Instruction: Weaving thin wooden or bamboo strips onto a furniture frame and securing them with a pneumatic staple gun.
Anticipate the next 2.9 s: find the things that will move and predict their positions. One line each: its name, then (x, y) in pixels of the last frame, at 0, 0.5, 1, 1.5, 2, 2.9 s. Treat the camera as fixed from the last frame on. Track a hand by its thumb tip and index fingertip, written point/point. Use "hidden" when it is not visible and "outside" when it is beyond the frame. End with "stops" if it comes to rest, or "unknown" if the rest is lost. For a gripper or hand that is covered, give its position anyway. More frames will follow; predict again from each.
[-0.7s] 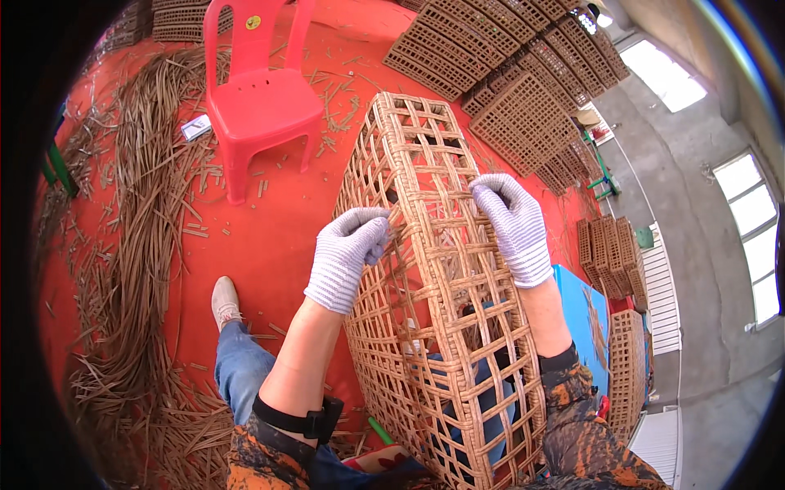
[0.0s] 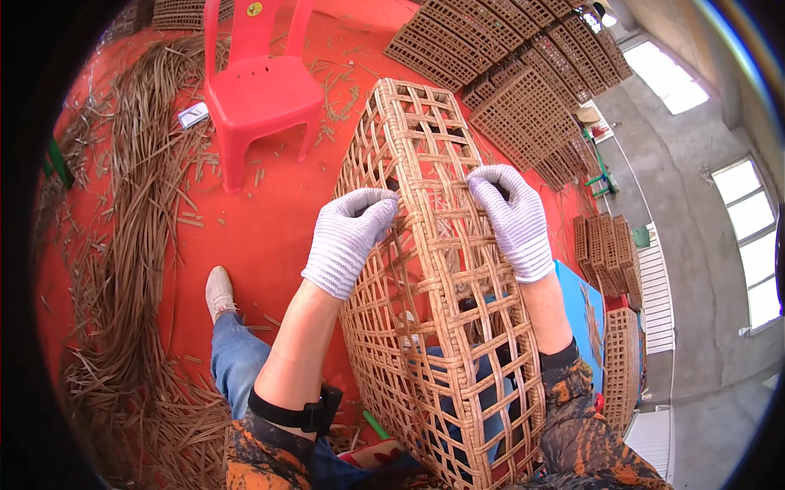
woven wicker furniture frame: (432, 284) (432, 283) (435, 287) (438, 292) (439, 296) (457, 308)
left hand: (391, 200)/(395, 200) (393, 199)/(393, 199) (385, 199)/(384, 184) (388, 205)/(386, 184) (387, 207)/(389, 183) (401, 201)/(399, 181)
right hand: (475, 184)/(474, 179) (469, 183)/(470, 179) (468, 183)/(468, 177) (414, 187)/(431, 181) (413, 184)/(425, 183) (443, 190)/(436, 187)

